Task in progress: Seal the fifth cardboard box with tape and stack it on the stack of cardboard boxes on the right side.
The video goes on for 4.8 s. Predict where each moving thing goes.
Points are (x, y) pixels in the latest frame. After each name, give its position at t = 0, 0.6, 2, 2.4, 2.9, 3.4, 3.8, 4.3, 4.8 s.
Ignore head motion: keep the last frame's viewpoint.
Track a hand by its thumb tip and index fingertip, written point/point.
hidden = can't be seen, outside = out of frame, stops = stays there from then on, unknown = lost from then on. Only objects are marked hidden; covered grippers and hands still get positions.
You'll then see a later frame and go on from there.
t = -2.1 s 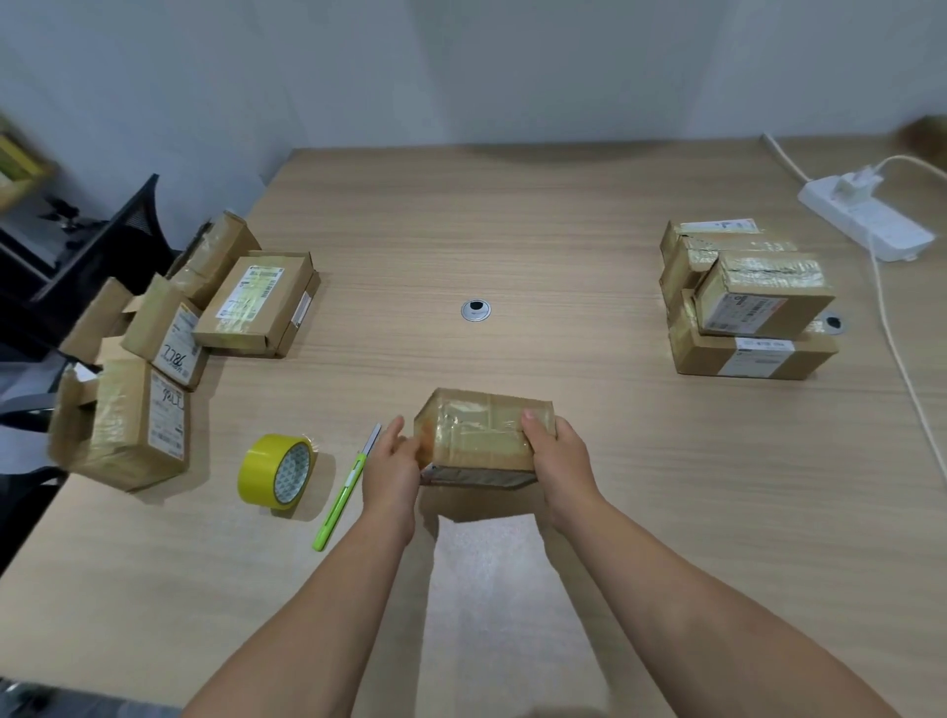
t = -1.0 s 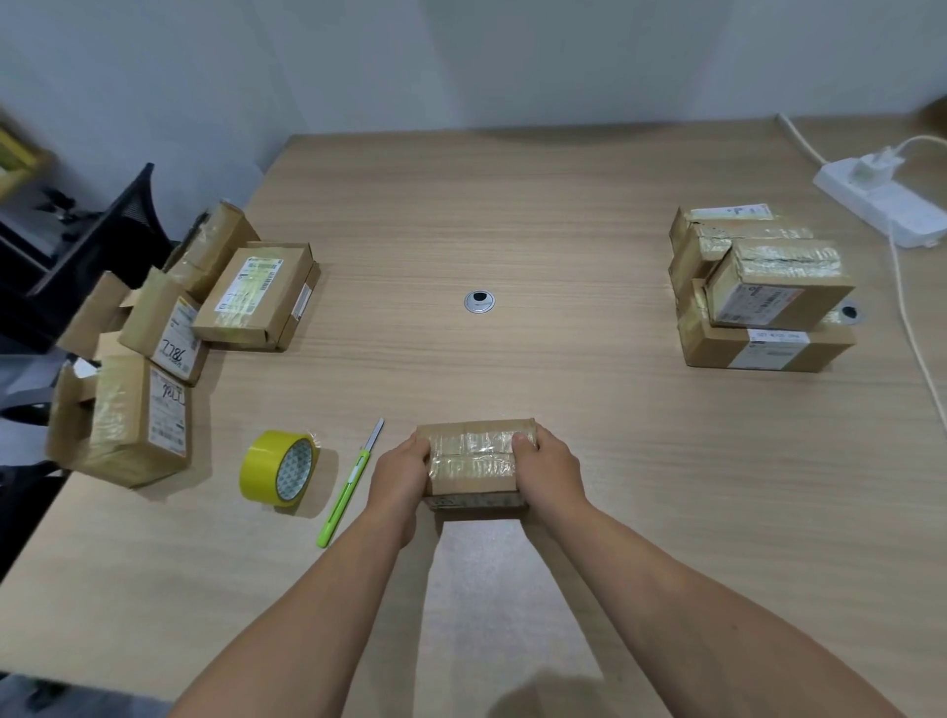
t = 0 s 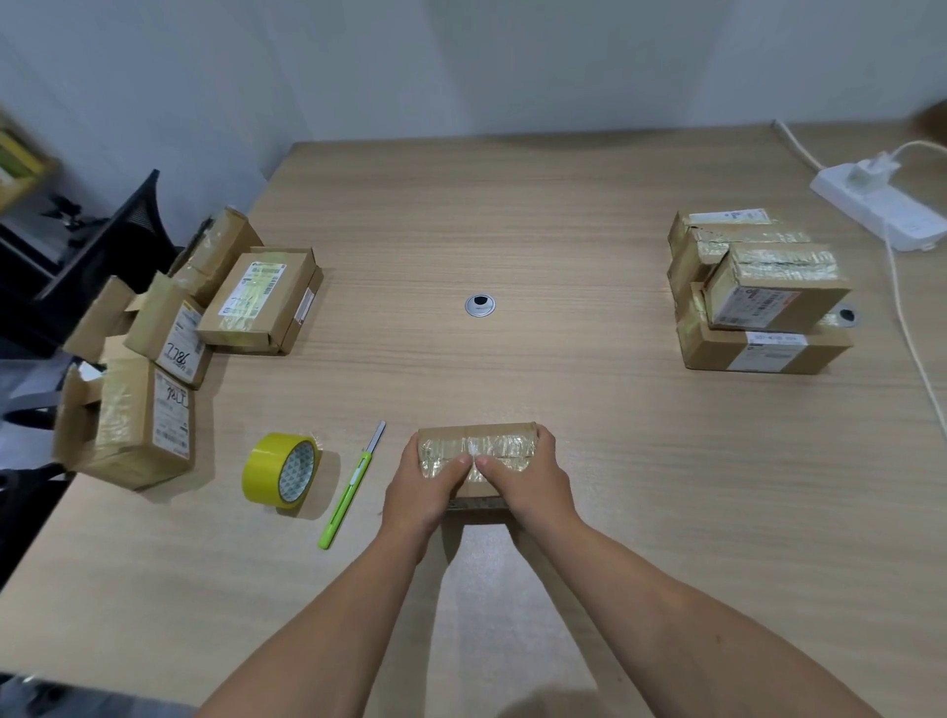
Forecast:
taped cardboard box with orange tape patches: (478, 462) (477, 464) (478, 441) (478, 447) (477, 459) (477, 463) stops
left hand: (468, 451)/(448, 431) (437, 462)/(438, 437) (414, 444)/(434, 443) (422, 436)/(445, 440) (453, 437)/(467, 439) (439, 428)/(464, 450) (443, 424)/(455, 445) (438, 451)/(466, 450) (434, 479)/(466, 447)
right hand: (478, 453)/(528, 425) (509, 452)/(515, 427) (542, 420)/(510, 437) (514, 407)/(502, 413) (491, 434)/(508, 411) (503, 421)/(511, 412) (510, 416)/(506, 410) (508, 440)/(518, 416) (522, 481)/(519, 419)

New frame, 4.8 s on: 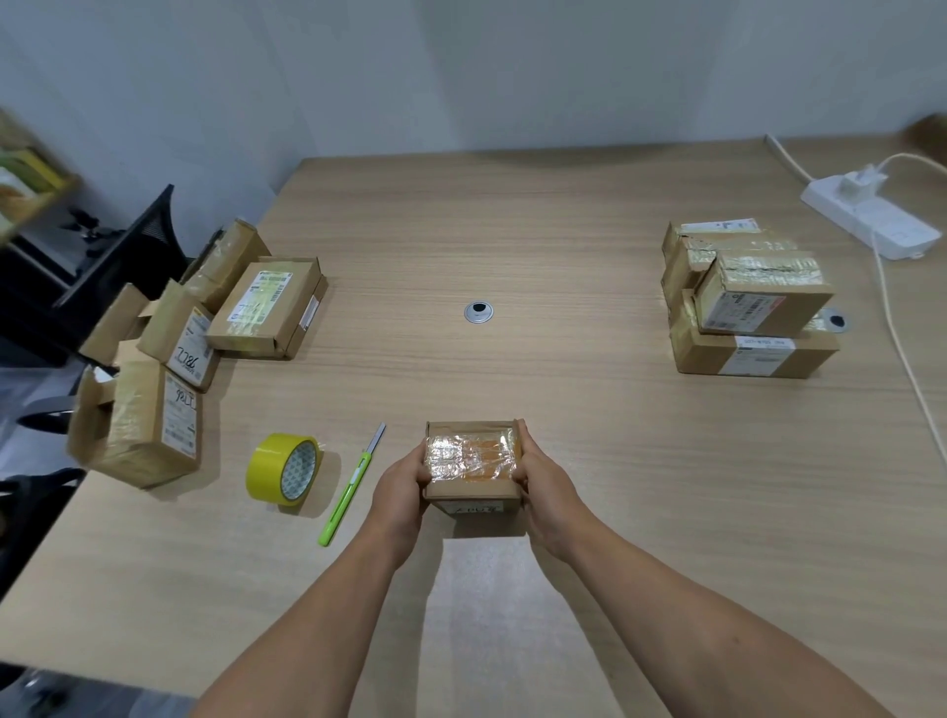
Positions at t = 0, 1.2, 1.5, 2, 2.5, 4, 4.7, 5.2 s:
taped cardboard box with orange tape patches: (473, 466) (479, 467) (480, 469) (480, 467) (470, 458) (732, 429) (729, 388) (723, 376)
left hand: (430, 476)/(460, 445) (463, 460)/(458, 445) (449, 461)/(442, 439) (436, 450)/(435, 445) (417, 436)/(426, 439) (744, 401)/(732, 400) (743, 356)/(733, 355) (743, 347)/(731, 345)
right hand: (515, 479)/(513, 420) (492, 453)/(518, 440) (513, 448)/(521, 435) (518, 436)/(522, 434) (509, 436)/(520, 428) (852, 410)/(815, 413) (836, 365)/(797, 371) (827, 354)/(794, 357)

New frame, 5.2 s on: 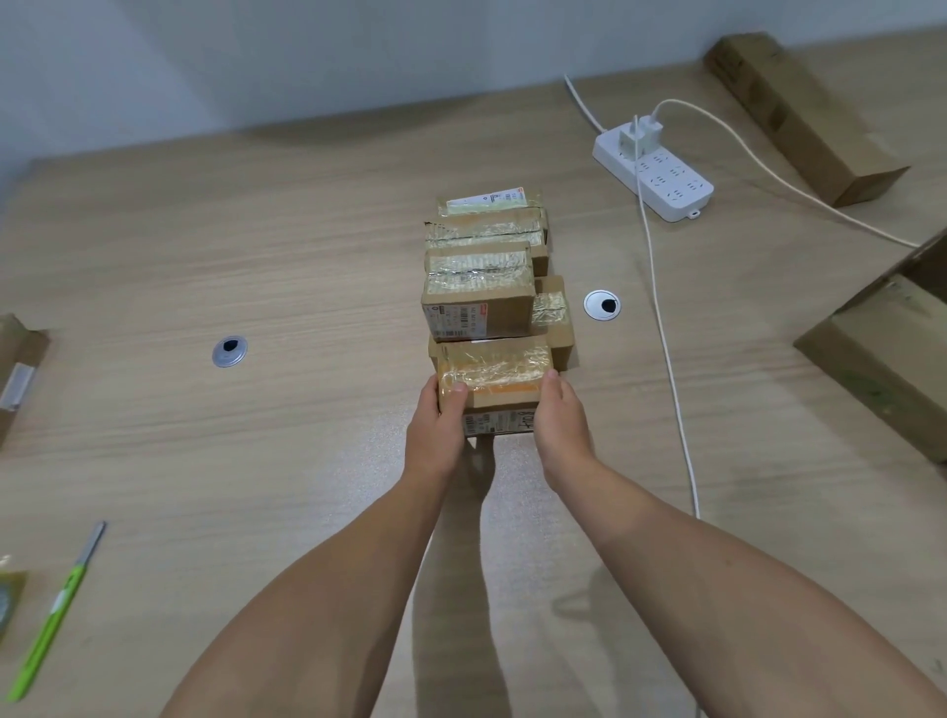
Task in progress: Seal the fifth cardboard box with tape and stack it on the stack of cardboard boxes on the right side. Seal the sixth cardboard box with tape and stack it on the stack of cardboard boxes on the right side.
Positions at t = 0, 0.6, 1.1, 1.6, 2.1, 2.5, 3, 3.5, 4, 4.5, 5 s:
left hand: (460, 383)/(462, 373) (445, 438)/(424, 420) (333, 547)/(325, 519) (97, 686)/(88, 644) outside outside outside outside outside outside outside
right hand: (555, 371)/(540, 369) (561, 429)/(554, 430) (400, 526)/(406, 504) (146, 656)/(168, 601) outside outside outside outside outside outside outside

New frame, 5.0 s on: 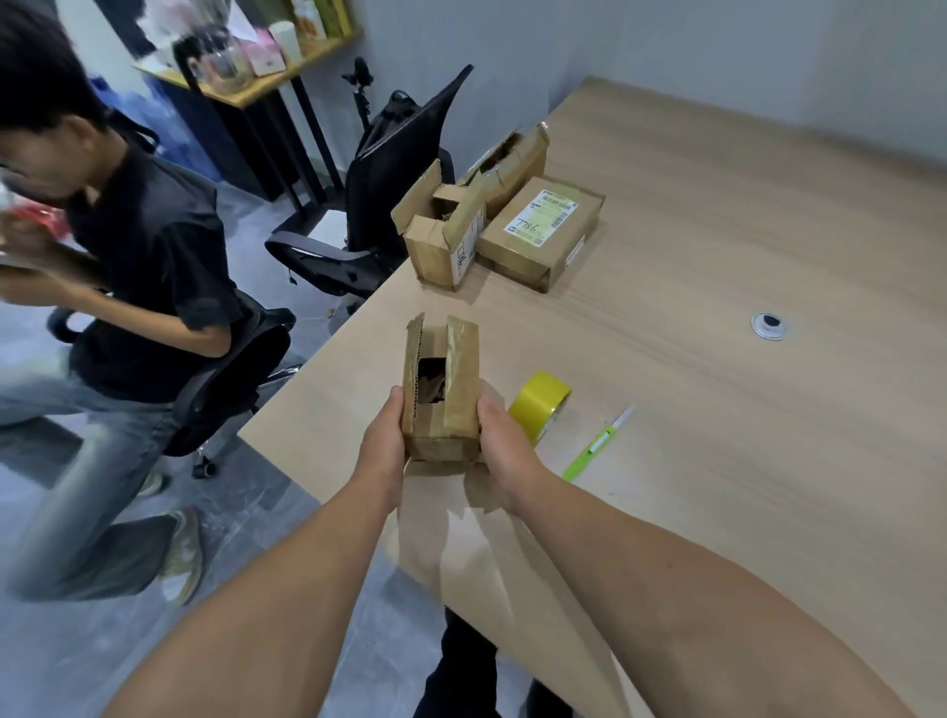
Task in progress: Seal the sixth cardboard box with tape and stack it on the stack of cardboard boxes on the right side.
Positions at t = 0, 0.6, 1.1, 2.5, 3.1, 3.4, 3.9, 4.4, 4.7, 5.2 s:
narrow cardboard box with loose flaps: (441, 391) (482, 495) (544, 559) (706, 478) (717, 477) (725, 487) (735, 494) stops
left hand: (402, 390)/(434, 395) (439, 509)/(477, 509) (498, 558)/(538, 574) (684, 456)/(688, 472) (726, 375)/(734, 402) (696, 386)/(700, 406) (665, 435)/(677, 461) (660, 453)/(681, 469) (626, 455)/(642, 470) (517, 431)/(518, 433)
right hand: (474, 391)/(452, 396) (523, 497)/(494, 491) (600, 577)/(564, 562) (761, 509)/(723, 499) (782, 542)/(743, 558) (825, 532)/(778, 534) (860, 509)/(798, 515) (857, 505)/(788, 501) (808, 562)/(781, 576) (637, 514)/(632, 532)

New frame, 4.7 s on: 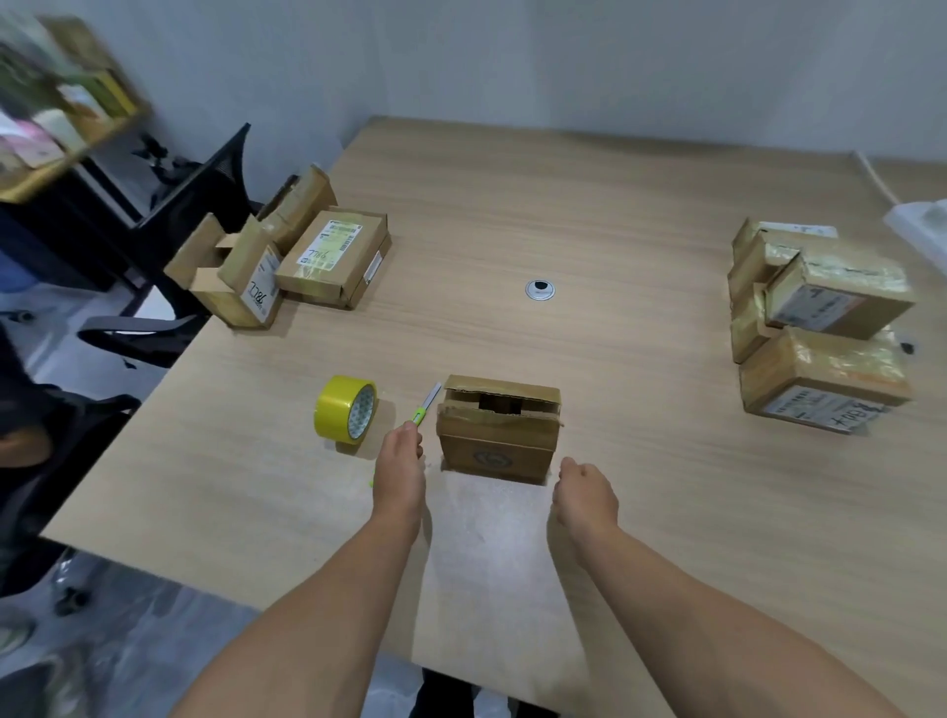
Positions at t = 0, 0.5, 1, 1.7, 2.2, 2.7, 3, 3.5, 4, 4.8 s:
yellow tape roll: (345, 410) (345, 410) (347, 410) (339, 407) (344, 423) (348, 424) (345, 426) (351, 432) (354, 421) (375, 392)
left hand: (409, 424)/(425, 432) (315, 435)/(323, 437) (336, 363)/(333, 381) (342, 375)/(344, 372) (339, 380)/(346, 379) (335, 388)/(343, 383) (332, 388)/(331, 394) (364, 389)/(370, 373) (379, 382)/(390, 364) (415, 349)/(413, 360)
right hand: (574, 464)/(559, 483) (437, 472)/(434, 489) (395, 435)/(396, 449) (382, 390)/(361, 416) (362, 394)/(358, 403) (396, 406)/(384, 400) (380, 384)/(379, 406) (391, 382)/(381, 386) (404, 370)/(385, 374) (474, 325)/(486, 333)

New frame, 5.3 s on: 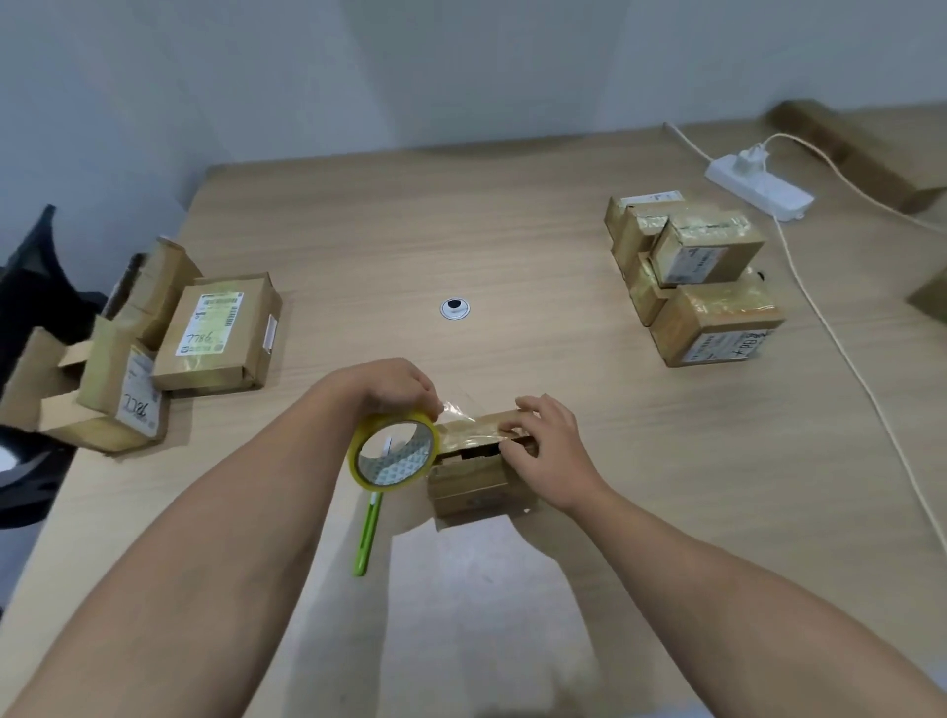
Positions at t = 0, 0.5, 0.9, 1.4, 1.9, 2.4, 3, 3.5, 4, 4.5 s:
yellow tape roll: (394, 449) (425, 458) (460, 462) (467, 460) (474, 459) (474, 460) (469, 459) stops
left hand: (439, 407)/(435, 419) (482, 423)/(469, 435) (505, 436)/(491, 440) (522, 435)/(492, 450) (526, 436)/(503, 437) (528, 435)/(505, 437) (513, 445)/(500, 442) (506, 441)/(486, 444) (510, 445)/(493, 445) (510, 449)/(490, 450)
right hand: (502, 442)/(497, 432) (507, 445)/(522, 447) (550, 442)/(525, 441) (520, 453)/(545, 441) (554, 425)/(546, 441) (557, 434)/(548, 461) (560, 423)/(542, 442) (556, 429)/(546, 446) (540, 429)/(549, 441) (523, 421)/(522, 428)

